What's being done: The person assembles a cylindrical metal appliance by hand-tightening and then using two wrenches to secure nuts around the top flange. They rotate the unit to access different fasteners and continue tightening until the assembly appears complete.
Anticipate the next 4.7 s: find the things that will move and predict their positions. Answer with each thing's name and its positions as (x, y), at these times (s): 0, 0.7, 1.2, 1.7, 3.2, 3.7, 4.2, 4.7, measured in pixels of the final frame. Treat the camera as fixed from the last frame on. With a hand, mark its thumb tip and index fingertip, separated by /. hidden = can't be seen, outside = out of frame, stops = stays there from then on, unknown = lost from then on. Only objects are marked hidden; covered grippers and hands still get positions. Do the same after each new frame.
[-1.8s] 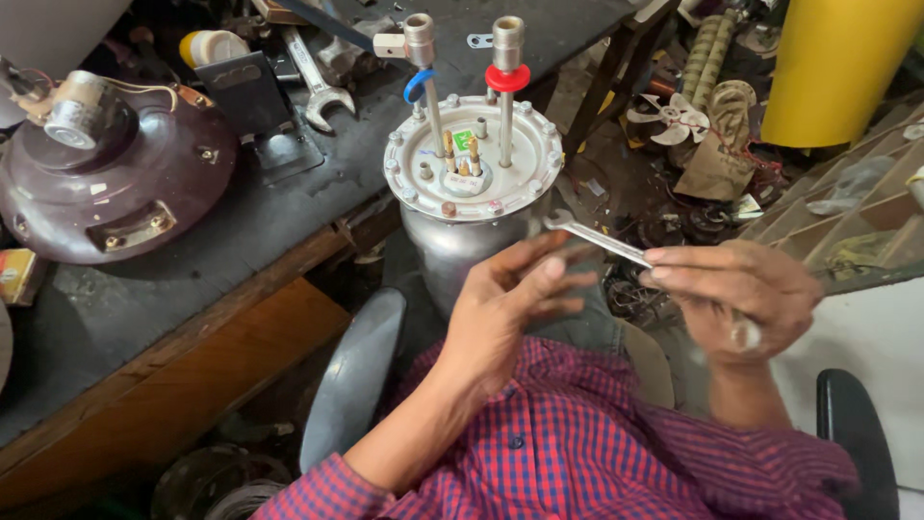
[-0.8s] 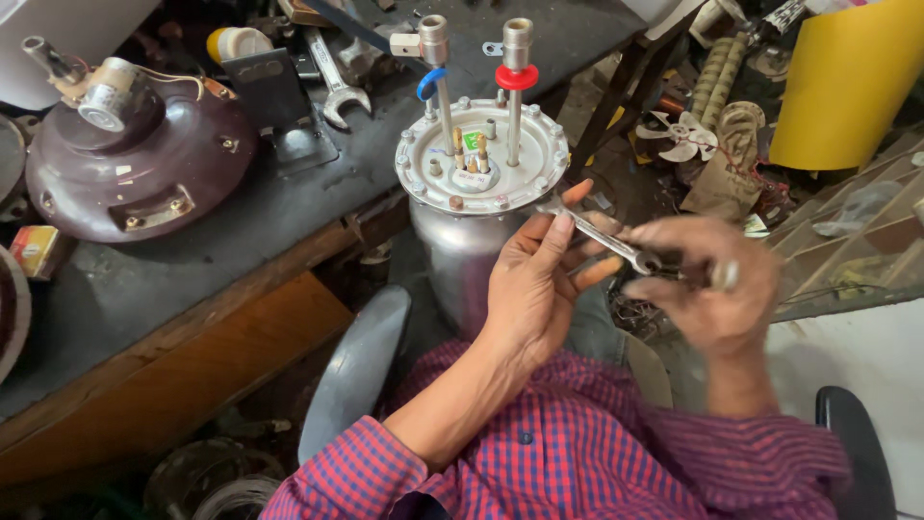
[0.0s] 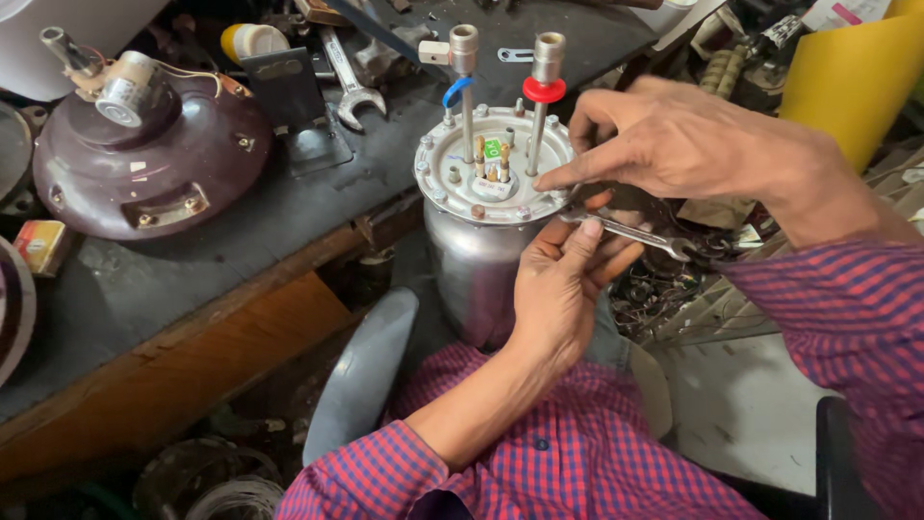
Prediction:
combination wrench with ring end: (656, 188) (635, 232) (614, 240) (637, 163) (642, 231) (629, 164) (648, 225) (657, 175)
right hand: (604, 196)/(543, 184) (662, 269)/(641, 241) (586, 304)/(598, 278) (679, 141)/(685, 145) (646, 253)/(642, 242) (676, 139)/(681, 140) (662, 224)/(688, 218) (706, 156)/(727, 152)

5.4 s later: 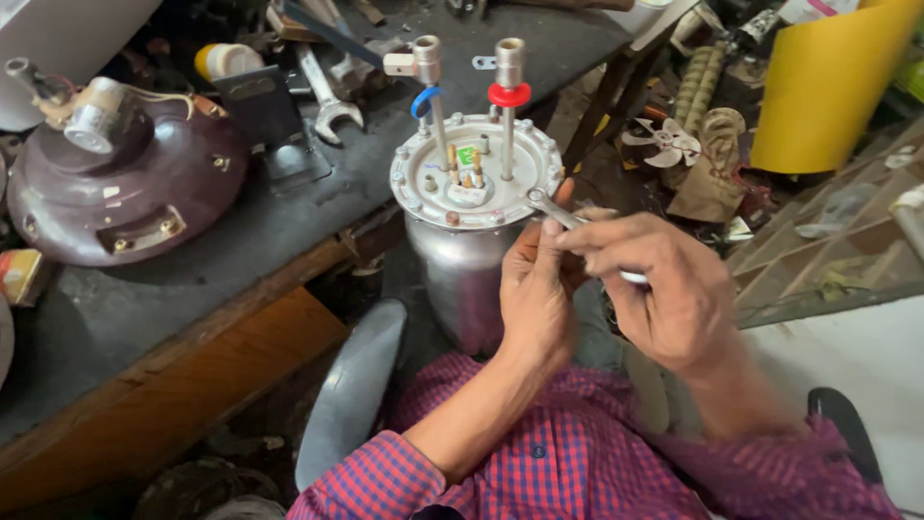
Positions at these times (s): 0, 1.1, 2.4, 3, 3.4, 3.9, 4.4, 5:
combination wrench with ring end: (585, 233) (585, 226) (609, 213) (629, 192) (600, 166) (615, 199) (652, 166) (594, 161)
left hand: (547, 226)/(569, 197) (543, 218)/(564, 191) (561, 223)/(574, 200) (561, 224)/(578, 207) (559, 226)/(575, 204) (563, 226)/(580, 220) (560, 219)/(575, 199) (559, 215)/(575, 193)
right hand: (604, 267)/(620, 266) (607, 246)/(623, 244) (626, 207)/(644, 209) (673, 179)/(696, 182) (642, 141)/(655, 137) (640, 192)/(657, 190) (696, 153)/(713, 160) (630, 135)/(645, 133)

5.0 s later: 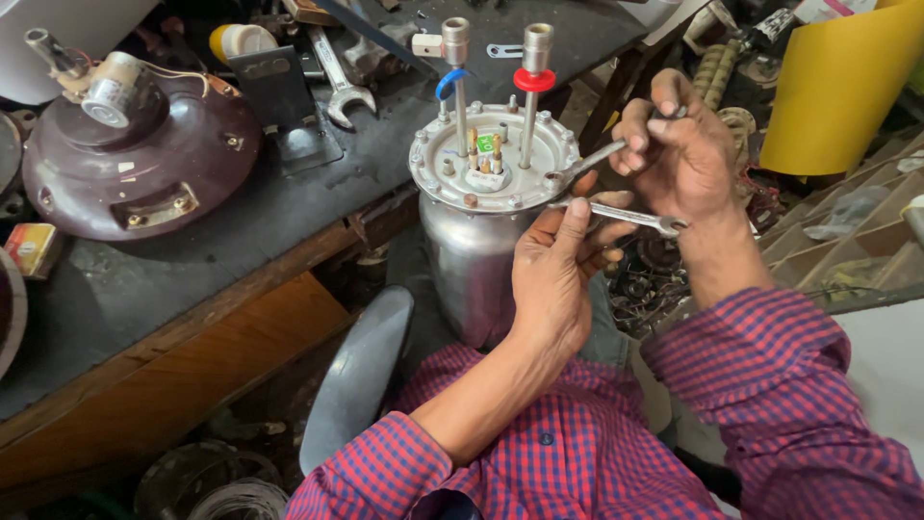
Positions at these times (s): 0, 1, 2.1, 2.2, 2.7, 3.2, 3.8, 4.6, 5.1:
cylindrical steel tank with flange and pipes: (485, 211) (485, 211) (485, 211) (485, 211) (507, 209) (534, 195) (536, 188) (585, 213) (574, 212)
small open-ended wrench: (621, 214) (623, 224) (626, 221) (627, 219) (628, 232) (600, 220) (588, 226) (600, 220) (610, 173)
combination wrench with ring end: (615, 147) (641, 202) (624, 154) (625, 152) (652, 175) (640, 192) (639, 165) (675, 271) (675, 142)
left hand: (578, 202)/(594, 181) (581, 208)/(600, 190) (583, 203)/(604, 187) (583, 204)/(604, 188) (587, 209)/(615, 199) (572, 190)/(606, 199) (608, 243)/(621, 252) (605, 227)/(588, 248) (609, 186)/(597, 214)
right hand: (655, 122)/(671, 119) (661, 204)/(683, 201) (667, 125)/(677, 117) (668, 126)/(672, 109) (679, 162)/(683, 159) (657, 206)/(666, 194) (634, 165)/(626, 149) (657, 279)/(667, 248) (658, 140)/(663, 140)

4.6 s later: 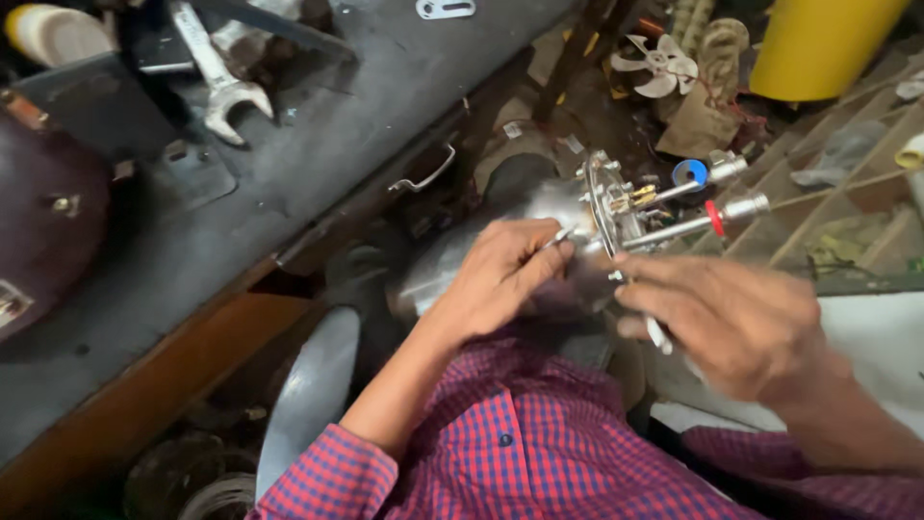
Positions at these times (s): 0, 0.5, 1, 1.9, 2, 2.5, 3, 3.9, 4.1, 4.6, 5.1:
cylindrical steel tank with flange and pipes: (537, 253) (524, 233) (530, 263) (528, 282) (528, 282) (528, 285) (521, 285) (515, 275) (515, 270) (524, 273) (524, 272)
small open-ended wrench: (560, 237) (573, 164) (583, 240) hidden hidden hidden hidden hidden (589, 249) (591, 253) (598, 242)
combination wrench with ring end: (647, 318) (651, 127) (685, 265) (686, 277) (687, 276) (687, 271) (672, 262) (681, 205) (665, 188) (747, 241) (672, 308)
left hand: (565, 250)/(549, 268) (572, 183)/(561, 213) (573, 251)/(577, 251) (660, 207)/(642, 205) (668, 216)/(641, 207) (631, 225)/(651, 174) (605, 216)/(618, 216) (609, 227)/(628, 208) (616, 230)/(612, 179) (610, 251)/(581, 178) (605, 255)/(621, 201)
right hand: (626, 325)/(638, 290) (630, 127)/(638, 123) (656, 277)/(668, 251) (656, 282)/(670, 257) (658, 284)/(673, 257) (647, 278)/(692, 238) (647, 238)/(668, 236) (700, 149)/(700, 143) (676, 134)/(671, 131) (738, 226)/(758, 213) (662, 340)/(676, 346)

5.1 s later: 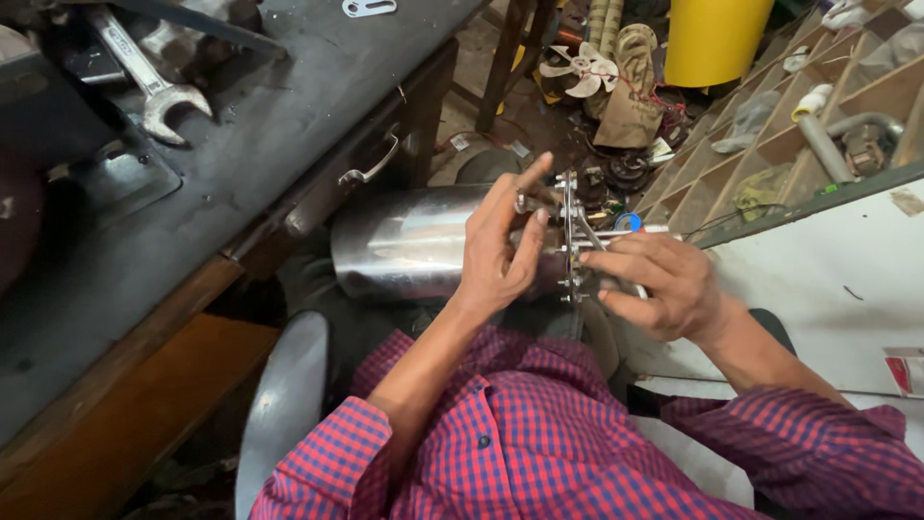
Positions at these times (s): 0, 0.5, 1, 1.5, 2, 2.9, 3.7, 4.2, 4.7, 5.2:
small open-ended wrench: (528, 202) (536, 180) (564, 132) (536, 180) (534, 206) (514, 202) (514, 191) stops
combination wrench with ring end: (606, 253) (598, 251) (598, 249) (594, 247) (577, 256) (582, 239) (570, 128) (616, 235) (575, 251) (573, 241)
left hand: (538, 214)/(542, 159) (557, 174)/(560, 168) (575, 131)/(560, 116) (549, 169)/(554, 147) (551, 199)/(567, 183) (538, 198)/(561, 170) (536, 188)/(556, 137) stops
right hand: (604, 287)/(614, 287) (596, 293)/(600, 287) (593, 284)/(598, 280) (584, 276)/(590, 272) (590, 278)/(574, 267) (572, 239)/(576, 224) (558, 94)/(568, 90) (605, 228)/(632, 228) (597, 277)/(584, 270) (606, 252)/(589, 247)

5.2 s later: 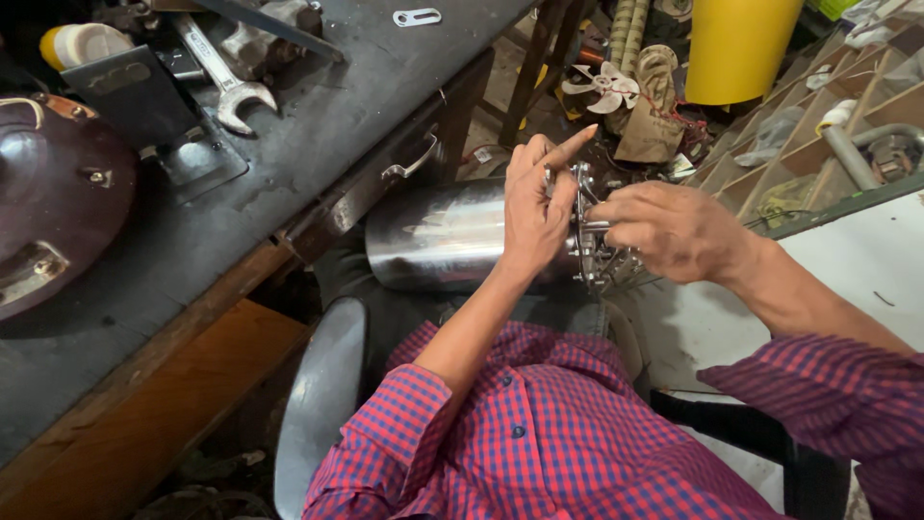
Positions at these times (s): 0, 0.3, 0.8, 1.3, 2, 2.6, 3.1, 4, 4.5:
combination wrench with ring end: (598, 225) (606, 209) (607, 208) (613, 205) (615, 202) (611, 148) (611, 117) (629, 246) (612, 246)
left hand: (568, 174)/(591, 126) (574, 175)/(596, 129) (571, 184)/(599, 140) (568, 188)/(593, 147) (570, 189)/(596, 145) (568, 188)/(593, 147) (568, 187)/(586, 147) (568, 186)/(593, 138) (566, 183)/(589, 137)
right hand: (628, 237)/(614, 227) (624, 228)/(602, 217) (617, 222)/(613, 215) (596, 210)/(611, 188) (594, 192)/(618, 179) (598, 140)/(608, 115) (598, 109)/(610, 89) (620, 244)/(638, 242) (603, 239)/(615, 233)

